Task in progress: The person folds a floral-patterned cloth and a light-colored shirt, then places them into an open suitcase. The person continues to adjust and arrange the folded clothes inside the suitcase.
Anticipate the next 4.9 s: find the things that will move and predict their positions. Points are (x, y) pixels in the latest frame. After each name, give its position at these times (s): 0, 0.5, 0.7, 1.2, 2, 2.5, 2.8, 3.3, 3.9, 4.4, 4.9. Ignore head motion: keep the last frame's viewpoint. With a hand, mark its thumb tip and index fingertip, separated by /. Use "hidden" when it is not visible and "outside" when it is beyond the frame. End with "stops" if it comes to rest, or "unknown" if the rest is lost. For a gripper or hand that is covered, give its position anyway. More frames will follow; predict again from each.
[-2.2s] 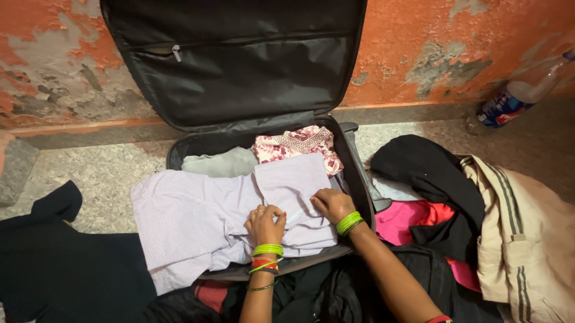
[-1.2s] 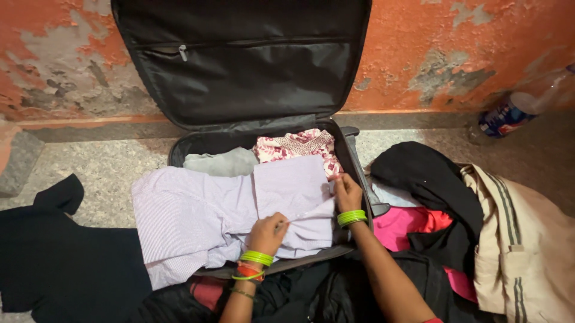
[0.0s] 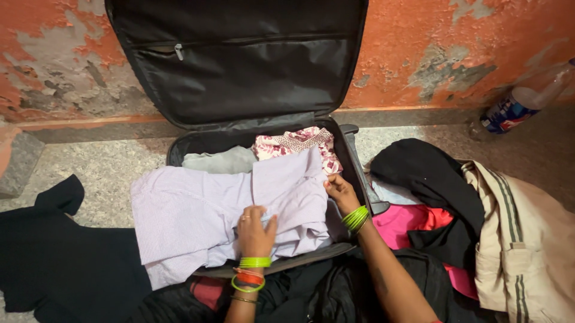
light lavender striped shirt: (230, 214) (231, 214) (232, 215) (236, 215) (278, 202) (267, 207) (249, 211) stops
left hand: (275, 215)/(264, 208) (330, 241)/(324, 232) (316, 219)/(307, 210) (307, 231)/(293, 207) (329, 204)/(314, 181) (239, 204)/(241, 198) (234, 201)/(241, 200) (247, 206)/(233, 198) (259, 212)/(264, 202) (225, 205)/(212, 197) (246, 221)/(226, 195)
right hand: (325, 184)/(325, 186) (322, 186)/(323, 189) (322, 189)/(323, 183) (314, 202)/(316, 192) (369, 180)/(370, 143) (333, 181)/(332, 142) (263, 212)/(262, 173) (280, 260)/(273, 220) (280, 227)/(275, 200) (290, 227)/(305, 190) (294, 235)/(294, 198)

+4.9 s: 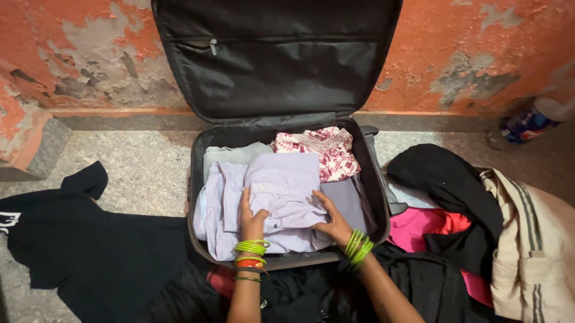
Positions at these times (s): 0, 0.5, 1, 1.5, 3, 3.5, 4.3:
light lavender striped shirt: (270, 203) (269, 204) (253, 199) (250, 197) stops
left hand: (267, 212)/(248, 187) (279, 209)/(264, 180) (226, 212)/(201, 195) (212, 219)/(202, 194) (230, 219)/(237, 199) (230, 221)/(231, 211) (231, 227)/(233, 222)
right hand: (313, 229)/(314, 193) (312, 237)/(305, 197) (273, 224)/(249, 204) (265, 241)/(256, 201) (271, 227)/(261, 220) (270, 227)/(266, 225) (295, 215)/(294, 211)

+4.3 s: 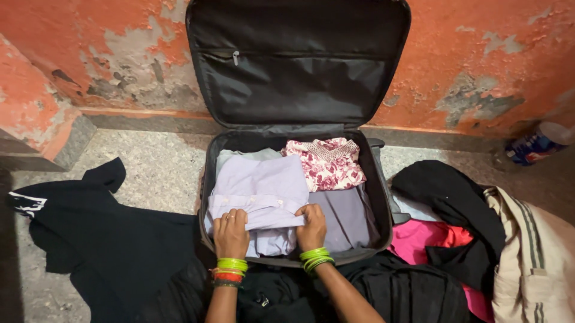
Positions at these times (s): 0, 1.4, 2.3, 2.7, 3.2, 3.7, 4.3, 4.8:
light lavender striped shirt: (260, 196) (258, 207) (262, 207) (262, 207) (261, 208) (263, 211) stops
left hand: (240, 225)/(243, 221) (246, 218)/(243, 201) (229, 196)/(218, 191) (225, 193)/(224, 191) (240, 205)/(213, 191) (241, 208)/(220, 198) (240, 207)/(225, 196) (239, 207)/(222, 192)
right hand: (302, 219)/(301, 215) (270, 255)/(261, 246) (272, 239)/(273, 233) (272, 239)/(273, 233) (283, 225)/(282, 207) (283, 234)/(291, 206) stops

